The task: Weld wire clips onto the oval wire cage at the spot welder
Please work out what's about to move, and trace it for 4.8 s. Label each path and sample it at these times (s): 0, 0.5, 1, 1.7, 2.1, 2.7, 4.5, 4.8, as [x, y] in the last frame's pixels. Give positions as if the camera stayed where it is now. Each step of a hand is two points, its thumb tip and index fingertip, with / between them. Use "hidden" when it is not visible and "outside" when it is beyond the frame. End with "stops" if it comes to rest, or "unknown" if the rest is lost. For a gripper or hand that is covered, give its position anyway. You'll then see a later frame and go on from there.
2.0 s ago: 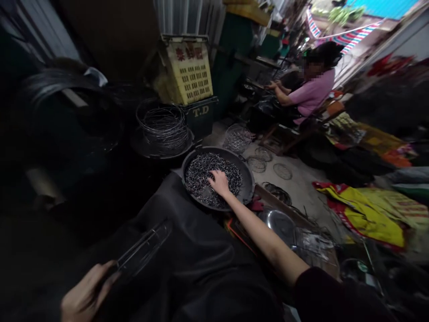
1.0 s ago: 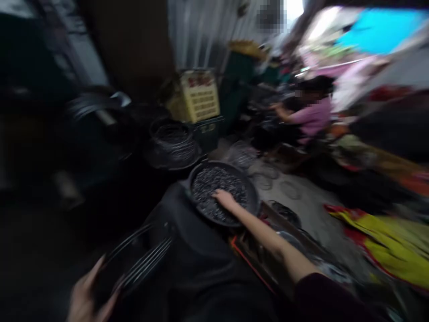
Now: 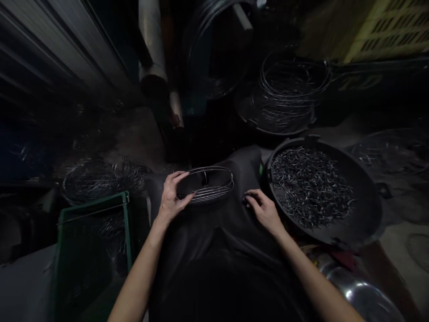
oval wire cage: [206, 184] [198, 176] [185, 160] [180, 146] [178, 141] [180, 141] [182, 153] [200, 171]
small wire clip: [245, 198] [196, 169] [182, 150] [177, 138] [175, 135] [177, 134] hidden hidden
small wire clip: hidden hidden hidden hidden hidden hidden [319, 170] [257, 184]
left hand: [192, 191]/[186, 174] [188, 184]/[183, 165] [177, 168]/[166, 151] [173, 156]/[163, 140] [172, 151]/[162, 136] [174, 152]/[163, 136] [169, 167]/[160, 148] [185, 178]/[183, 158]
right hand: [245, 197]/[243, 195] [202, 182]/[191, 176] [192, 164]/[179, 163] [187, 150]/[177, 150] [185, 146]/[176, 146] [188, 147]/[176, 147] [326, 160]/[325, 160] [264, 188]/[257, 182]

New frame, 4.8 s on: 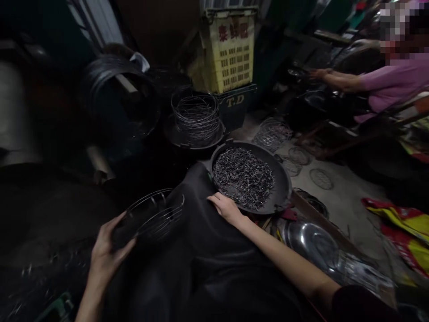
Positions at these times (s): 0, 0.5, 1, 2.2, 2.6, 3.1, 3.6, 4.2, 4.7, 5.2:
oval wire cage: [149, 217] [151, 218] [146, 221] [112, 201] [107, 199] [132, 211] [150, 219] [151, 222] [136, 216] [117, 213]
small wire clip: [208, 199] [179, 209] [145, 214] [101, 197] [102, 194] hidden hidden hidden hidden hidden
small wire clip: hidden hidden hidden hidden hidden hidden [247, 167] [195, 208] [129, 208] [105, 208]
left hand: [134, 235]/[122, 214] [142, 237]/[129, 214] [137, 232]/[125, 219] [106, 219]/[84, 211] [99, 214]/[81, 205] unknown
right hand: [214, 200]/[207, 197] [182, 214]/[180, 207] [150, 219]/[146, 213] [116, 206]/[106, 208] [118, 201]/[107, 206] [205, 177]/[200, 173] [246, 172]/[246, 170] [194, 207]/[194, 204] [139, 217]/[129, 216] [119, 216]/[109, 219]

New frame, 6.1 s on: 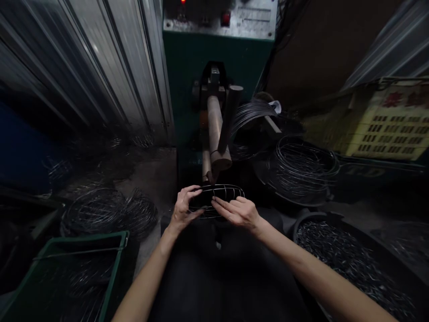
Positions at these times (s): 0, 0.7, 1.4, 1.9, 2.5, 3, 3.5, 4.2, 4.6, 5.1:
oval wire cage: [216, 200] [215, 200] [215, 196] [206, 187] [221, 209] [229, 210] [228, 215] [226, 215] [221, 213] [222, 211]
small wire clip: hidden hidden hidden hidden [327, 234] [268, 251] [231, 206] [226, 206] [225, 205] [222, 201]
right hand: [222, 207]/[213, 204] [223, 207]/[214, 204] [221, 203]/[210, 199] [229, 207]/[217, 200] [334, 245]/[326, 237] [281, 253]/[276, 249] [237, 218]/[229, 209] [228, 221]/[221, 213] [227, 219]/[220, 213] [226, 216]/[218, 211]

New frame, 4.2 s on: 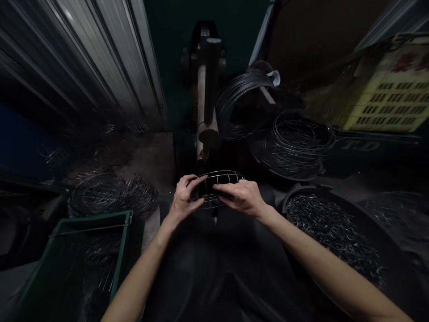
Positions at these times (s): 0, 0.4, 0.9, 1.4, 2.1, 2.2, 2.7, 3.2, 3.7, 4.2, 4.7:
oval wire cage: [217, 189] [213, 187] [213, 185] [210, 180] [208, 176] [208, 177] [207, 172] stops
small wire clip: [217, 181] [216, 179] [214, 176] [209, 172] [206, 171] [207, 170] [207, 167] [203, 173] [219, 176] [214, 172] [208, 169]
left hand: [201, 196]/[204, 177] [199, 194]/[202, 177] [198, 192]/[201, 175] [197, 188]/[196, 171] [196, 186]/[196, 170] [196, 185]/[195, 170] [194, 180]/[194, 166] stops
right hand: [219, 194]/[213, 187] [218, 192]/[211, 187] [217, 189]/[210, 185] [213, 183]/[207, 181] [210, 181]/[204, 179] [210, 180]/[205, 179] [210, 175]/[204, 173] [207, 179]/[203, 173] [227, 183]/[218, 177] [215, 176]/[214, 178] [210, 173]/[210, 173]

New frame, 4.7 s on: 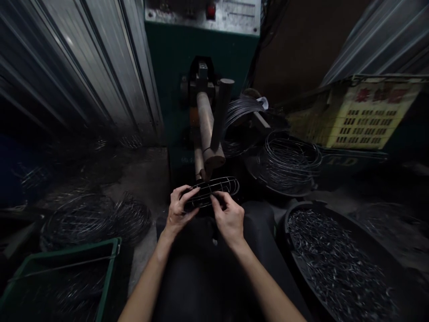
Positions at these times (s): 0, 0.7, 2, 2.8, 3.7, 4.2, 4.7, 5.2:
oval wire cage: [211, 192] [211, 192] hidden [224, 229] [221, 225] [221, 214] [214, 207] [212, 197]
small wire clip: hidden hidden [333, 245] [275, 249] [218, 215] [213, 204] [211, 197] [210, 189]
right hand: [214, 196]/[212, 195] [212, 196]/[211, 195] [329, 243]/[324, 242] [284, 249]/[280, 245] [225, 228]/[216, 222] [222, 216]/[210, 208] [218, 211]/[208, 208] [217, 203]/[206, 200]

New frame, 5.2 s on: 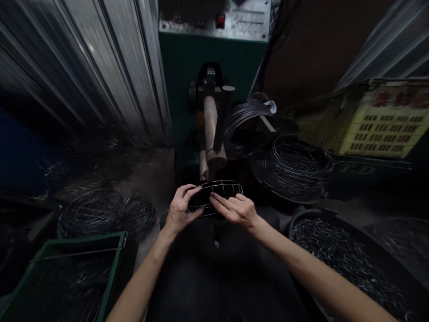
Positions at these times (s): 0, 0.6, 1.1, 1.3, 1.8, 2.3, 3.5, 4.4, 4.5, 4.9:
oval wire cage: [214, 198] [213, 194] [210, 191] [211, 189] [223, 222] [221, 221] [216, 215] [213, 198] [212, 197] [211, 193]
small wire clip: hidden hidden hidden hidden [312, 268] [272, 255] [216, 206] [211, 190] [211, 189] [211, 187]
left hand: [201, 205]/[202, 188] [199, 201]/[199, 184] [194, 203]/[187, 178] [192, 204]/[179, 178] [199, 229]/[197, 208] [200, 226]/[196, 202] [197, 222]/[204, 202] [195, 205]/[200, 188] [195, 204]/[200, 188] [195, 200]/[201, 184]
right hand: [219, 204]/[208, 199] [217, 200]/[205, 196] [219, 200]/[209, 194] [285, 220]/[283, 210] [312, 267]/[311, 267] [275, 258]/[269, 255] [221, 221]/[213, 215] [216, 203]/[209, 199] [215, 202]/[209, 198] [215, 198]/[209, 194]

